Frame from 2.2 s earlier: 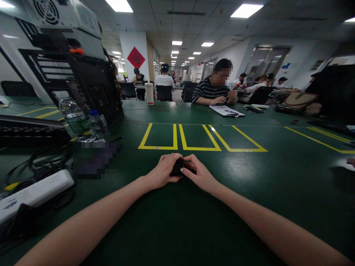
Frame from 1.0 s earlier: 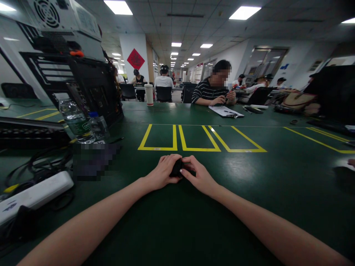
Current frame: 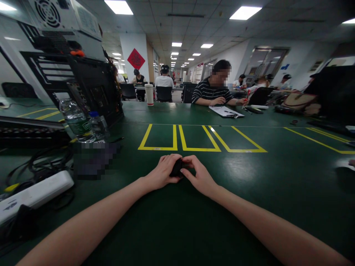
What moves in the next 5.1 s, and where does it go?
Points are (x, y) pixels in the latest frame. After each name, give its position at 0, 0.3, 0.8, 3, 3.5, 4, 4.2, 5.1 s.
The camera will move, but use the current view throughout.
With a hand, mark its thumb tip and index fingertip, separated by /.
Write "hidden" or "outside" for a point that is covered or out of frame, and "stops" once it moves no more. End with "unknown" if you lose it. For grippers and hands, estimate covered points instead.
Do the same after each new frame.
black computer mouse: hidden hidden hidden hidden hidden hidden (145, 182) (177, 165)
right hand: (184, 171)/(182, 163) (184, 171)/(182, 164) (184, 172)/(182, 162) (154, 194)/(154, 174) (188, 154)/(188, 155) (186, 157)/(186, 157) (184, 157)/(184, 157) (180, 171)/(181, 163)

